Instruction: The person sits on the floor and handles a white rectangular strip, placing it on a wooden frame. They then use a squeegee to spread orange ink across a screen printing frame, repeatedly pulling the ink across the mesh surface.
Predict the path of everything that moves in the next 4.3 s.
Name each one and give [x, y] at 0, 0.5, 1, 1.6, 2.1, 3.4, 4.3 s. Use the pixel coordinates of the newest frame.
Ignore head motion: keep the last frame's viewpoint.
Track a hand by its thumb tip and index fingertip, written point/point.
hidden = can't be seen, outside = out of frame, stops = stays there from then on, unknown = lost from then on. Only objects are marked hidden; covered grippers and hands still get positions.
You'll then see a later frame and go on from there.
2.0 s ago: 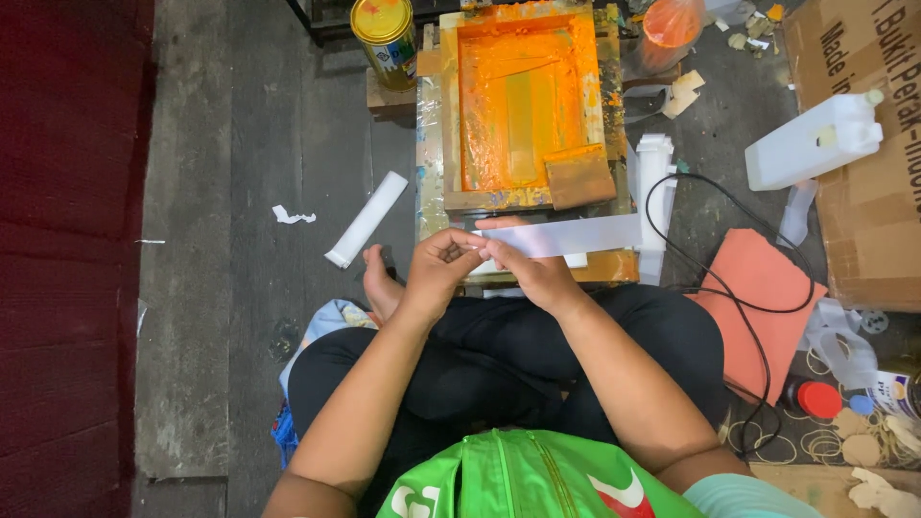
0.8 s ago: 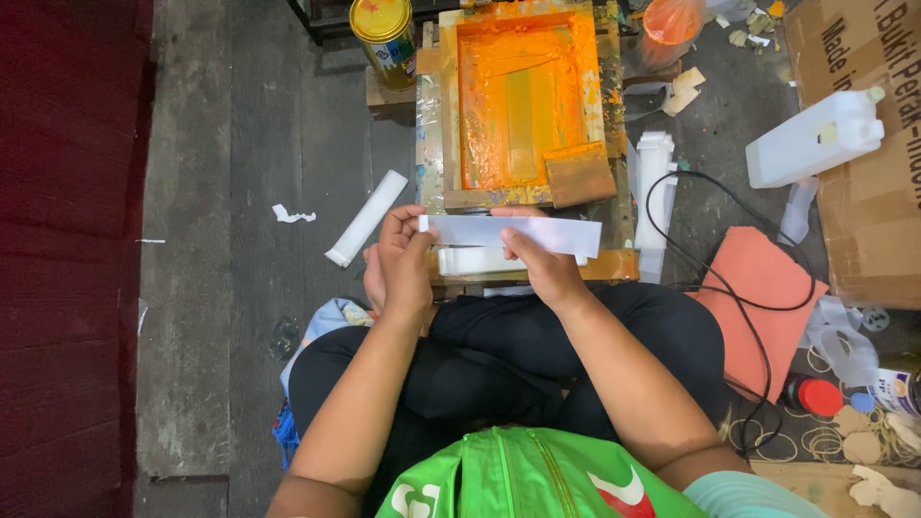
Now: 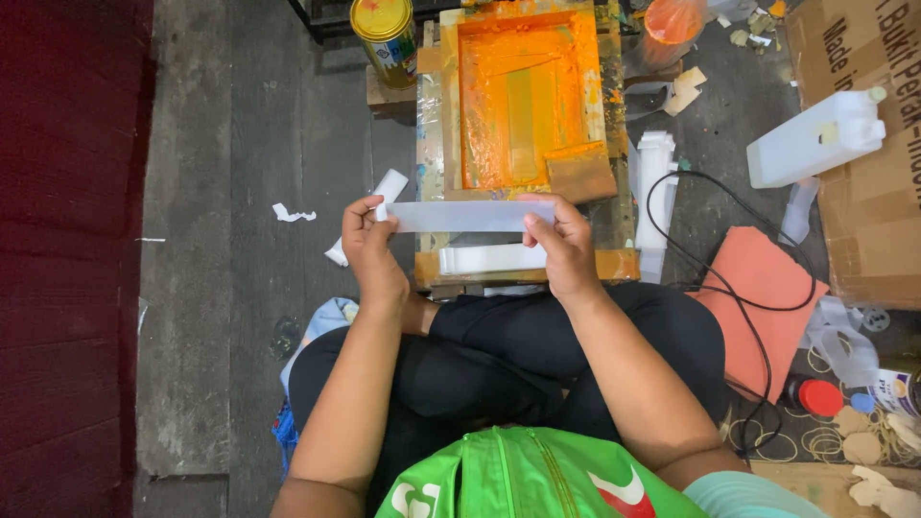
translucent white plastic strip: [465, 216] [460, 215] [460, 209] [456, 209] [439, 221] [445, 236] [444, 222]
left hand: [396, 222]/[381, 199] [388, 217]/[375, 195] [384, 211]/[368, 187] [380, 209]/[392, 176] [454, 231]/[471, 197] [473, 226]/[489, 213] [419, 206]/[439, 190]
right hand: [527, 217]/[519, 197] [531, 215]/[521, 194] [535, 213]/[524, 192] [532, 216]/[521, 195] [515, 224]/[503, 207] [495, 237]/[482, 220] [519, 225]/[506, 208]

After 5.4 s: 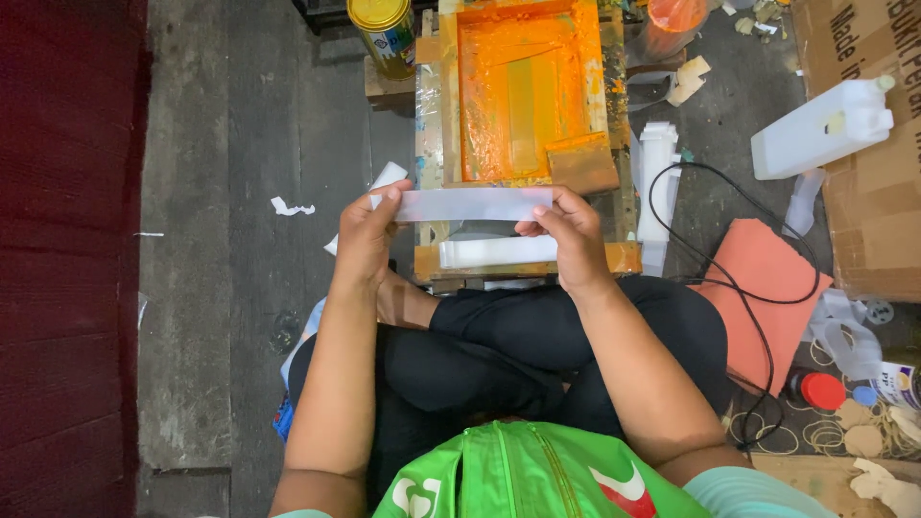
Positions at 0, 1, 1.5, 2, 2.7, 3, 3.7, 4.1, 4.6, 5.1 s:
translucent white plastic strip: [463, 203] [536, 184] [520, 198] [510, 209] [499, 230] [492, 239] [496, 268] [499, 268] [517, 175] [509, 169]
wooden screen printing frame with orange ink: [522, 95] [522, 95] [522, 95] [522, 95] [522, 95] [521, 94] [519, 87] [512, 35] [522, 46] [522, 43]
wooden squeegee: [583, 164] [583, 164] [583, 164] [583, 164] [583, 164] [582, 161] [582, 153] [590, 57] stops
left hand: [397, 192]/[405, 182] [468, 222]/[471, 215] [520, 271]/[521, 264] [499, 275]/[503, 265] [485, 282]/[494, 270] [485, 284]/[494, 270] [480, 307]/[489, 298] [482, 298]/[487, 292] [506, 215]/[510, 206] [546, 247]/[525, 214]
right hand: [538, 208]/[528, 195] [537, 189]/[538, 193] [524, 193]/[524, 201] [514, 202]/[514, 206] [530, 194]/[517, 181] [541, 212]/[545, 155] [553, 190]/[545, 154] [556, 102]/[549, 67] [550, 113]/[541, 90] [551, 111]/[536, 95]

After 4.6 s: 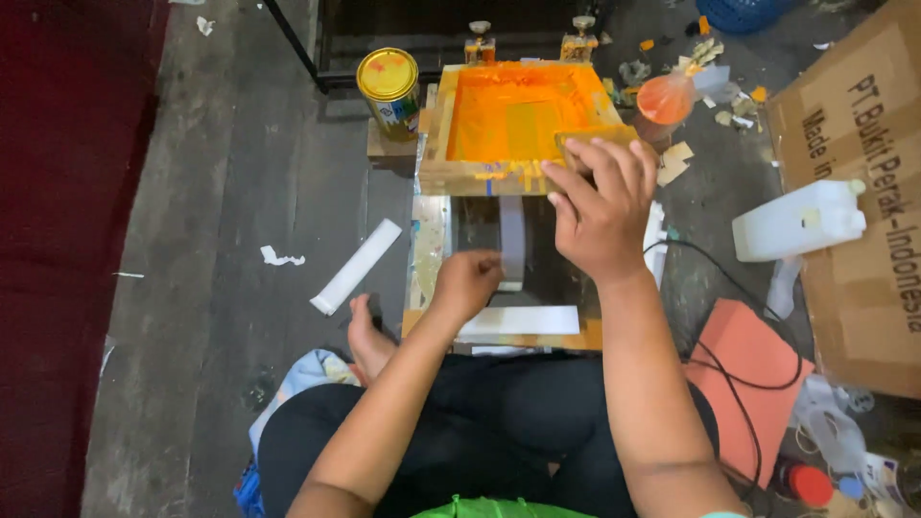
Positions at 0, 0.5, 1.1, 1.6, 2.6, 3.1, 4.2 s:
left hand: [497, 271]/[501, 263] [535, 306]/[516, 272] [535, 302]/[514, 262] [535, 305]/[517, 260] [540, 302]/[524, 255] [506, 253]/[471, 204] [486, 240]/[455, 193]
right hand: [548, 187]/[540, 165] [548, 184]/[535, 169] [547, 186]/[533, 171] [545, 186]/[533, 172] [545, 189]/[544, 163] [539, 190]/[567, 147] [544, 209]/[564, 163]

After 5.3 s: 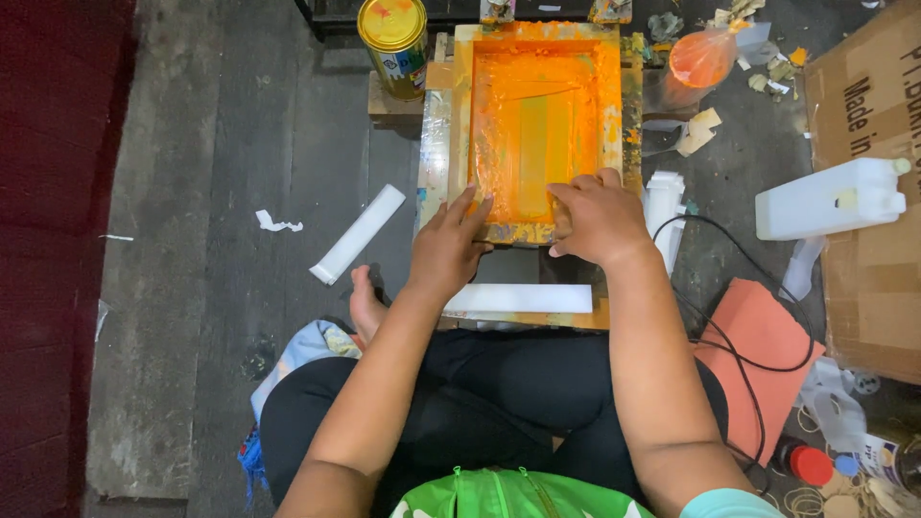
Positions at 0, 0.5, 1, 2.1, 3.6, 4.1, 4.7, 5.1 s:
wooden squeegee: [587, 204] [572, 193] [550, 163] [548, 218] [546, 208] [549, 176] [543, 149] [540, 164]
left hand: [488, 246]/[494, 198] [486, 246]/[473, 182] [504, 217]/[465, 164] [496, 264]/[461, 222] [489, 273]/[457, 227] [487, 244]/[458, 204] [497, 178]/[464, 141] [494, 205]/[463, 166]
right hand: [558, 251]/[554, 194] [557, 208]/[551, 176] [548, 186]/[530, 143] [548, 237]/[531, 213] [555, 216]/[538, 208] [554, 187]/[539, 176] [547, 165]/[531, 135] [541, 179]/[529, 153]

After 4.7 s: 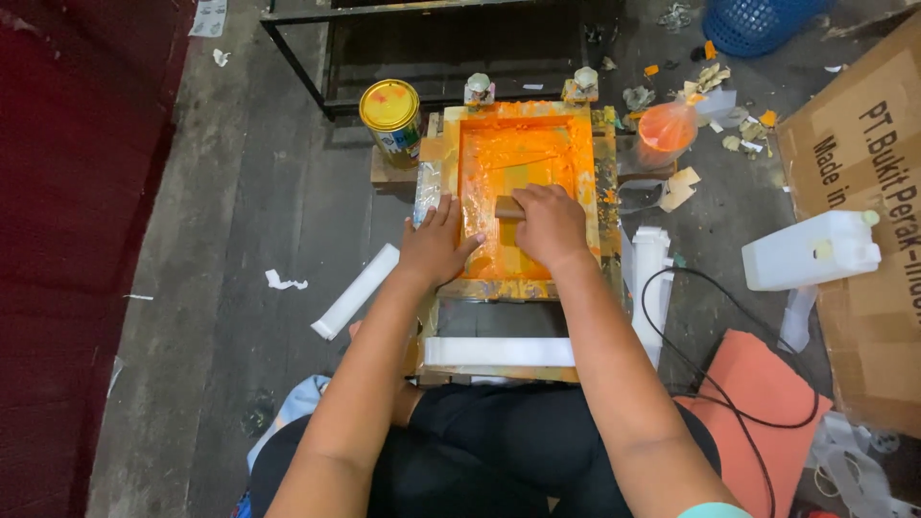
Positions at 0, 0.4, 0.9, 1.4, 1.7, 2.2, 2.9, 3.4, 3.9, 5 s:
wooden squeegee: [525, 209] [525, 221] [518, 242] [527, 217] [526, 213] [530, 240] [525, 221] [526, 221] [523, 266] [523, 256]
left hand: [482, 234]/[455, 203] [482, 259]/[454, 225] [482, 316]/[449, 274] [475, 269]/[449, 237] [481, 250]/[452, 219] [487, 302]/[456, 261] [481, 278]/[452, 239] [478, 271]/[454, 235] [482, 323]/[453, 280] [482, 321]/[455, 274]
right hand: [529, 222]/[514, 196] [525, 235]/[514, 212] [517, 250]/[509, 243] [528, 222]/[529, 232] [530, 219]/[527, 229] [530, 253]/[519, 236] [527, 231]/[514, 223] [528, 232]/[513, 210] [522, 274]/[515, 265] [531, 267]/[515, 253]

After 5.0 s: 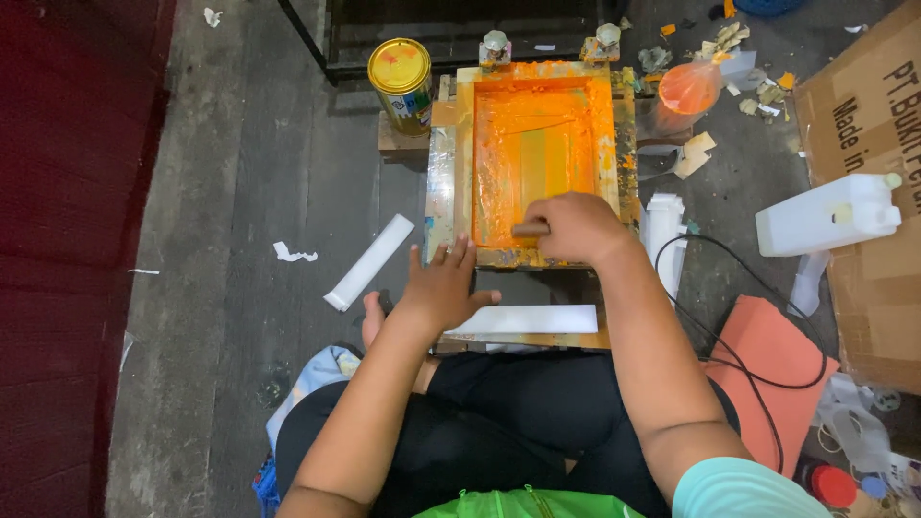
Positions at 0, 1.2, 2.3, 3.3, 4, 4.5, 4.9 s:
wooden squeegee: [543, 227] [543, 217] [544, 189] [544, 184] [539, 212] [540, 206] [544, 178]
left hand: [501, 294]/[471, 247] [498, 287]/[468, 239] [492, 261]/[470, 215] [488, 257]/[470, 215] [495, 272]/[470, 229] [493, 284]/[468, 241] [491, 257]/[470, 214]
right hand: [551, 238]/[533, 224] [550, 230]/[530, 202] [545, 202]/[534, 178] [553, 195]/[543, 191] [547, 224]/[531, 204] [549, 217]/[542, 220] [549, 195]/[538, 167]

